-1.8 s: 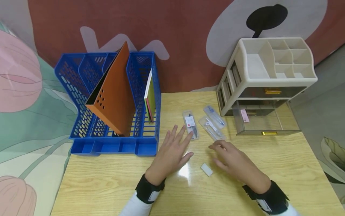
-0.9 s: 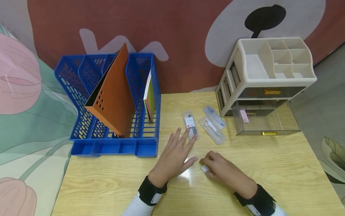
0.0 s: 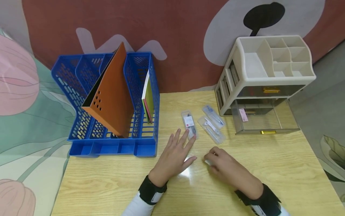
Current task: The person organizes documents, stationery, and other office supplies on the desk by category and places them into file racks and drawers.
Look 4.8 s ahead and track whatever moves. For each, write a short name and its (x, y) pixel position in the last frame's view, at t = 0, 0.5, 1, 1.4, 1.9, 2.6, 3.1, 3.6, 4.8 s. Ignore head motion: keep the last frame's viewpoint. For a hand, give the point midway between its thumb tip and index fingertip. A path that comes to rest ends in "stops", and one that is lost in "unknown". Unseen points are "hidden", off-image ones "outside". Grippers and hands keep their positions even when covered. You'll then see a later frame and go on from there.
white eraser: (208, 162) (228, 147) (257, 129) (263, 117) (256, 112) stops
left hand: (197, 147) (194, 145) (190, 143) (187, 139) (185, 138) (179, 134) (177, 134) (174, 132) (169, 131)
right hand: (209, 163) (227, 148) (258, 129) (264, 117) (257, 113) (254, 112) (257, 112) (227, 125) (175, 157)

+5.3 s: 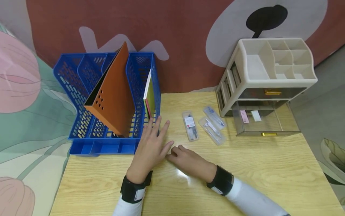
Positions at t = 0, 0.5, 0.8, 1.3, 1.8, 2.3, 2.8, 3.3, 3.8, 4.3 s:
brown and green eraser: (176, 155) (179, 152) (187, 149) (204, 141) (226, 130) (254, 120) (267, 114) (268, 112) (267, 112) (270, 111)
left hand: (172, 132) (173, 132) (174, 133) (176, 134) (179, 136) (183, 139) (187, 141) stops
right hand: (172, 159) (180, 158) (188, 153) (205, 143) (228, 133) (254, 122) (268, 115) (268, 114) (266, 114) (270, 114)

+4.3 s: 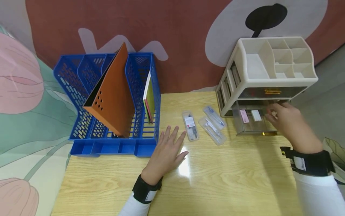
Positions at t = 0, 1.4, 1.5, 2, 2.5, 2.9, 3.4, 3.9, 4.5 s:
translucent drawer with gold handle: (263, 120) (263, 120) (263, 120) (267, 120) (265, 114) (264, 111) (261, 106) stops
right hand: (270, 114) (288, 135) (285, 135) (278, 134) (274, 124) (272, 116) (268, 107) (267, 103) (266, 111)

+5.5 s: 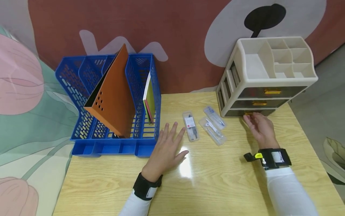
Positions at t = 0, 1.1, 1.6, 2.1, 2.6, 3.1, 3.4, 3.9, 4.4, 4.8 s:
translucent drawer with gold handle: (250, 113) (254, 121) (256, 125) stops
right hand: (255, 111) (262, 131) (265, 138) (274, 139) (262, 137) (219, 132) (203, 129) (193, 131) (194, 133) (199, 134)

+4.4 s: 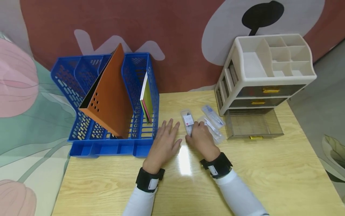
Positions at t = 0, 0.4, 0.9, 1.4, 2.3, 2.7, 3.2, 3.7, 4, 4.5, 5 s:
clear compass case with white and red label: (189, 123) (190, 124) (195, 126) (193, 139) (183, 130) (181, 126) (185, 128) (192, 127) (204, 129) (225, 134) (254, 132)
left hand: (181, 132) (180, 131) (182, 131) (187, 134) (180, 130) (178, 127) (184, 129) (182, 127) (176, 125) (178, 127) (185, 135)
right hand: (192, 132) (197, 133) (207, 130) (203, 137) (198, 121) (194, 123) (192, 124) (198, 122) (211, 124) (233, 127) (264, 126)

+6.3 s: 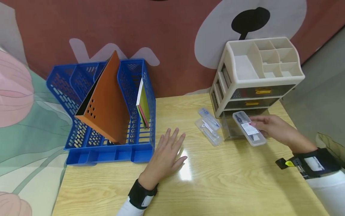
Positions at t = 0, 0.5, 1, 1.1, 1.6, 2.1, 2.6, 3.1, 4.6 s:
clear compass case with white and red label: (249, 128) (243, 123) (235, 121) (235, 121) (231, 124) stops
right hand: (251, 121) (247, 117) (240, 115) (239, 115) (233, 118) (235, 120) (237, 121) (230, 123) (211, 132)

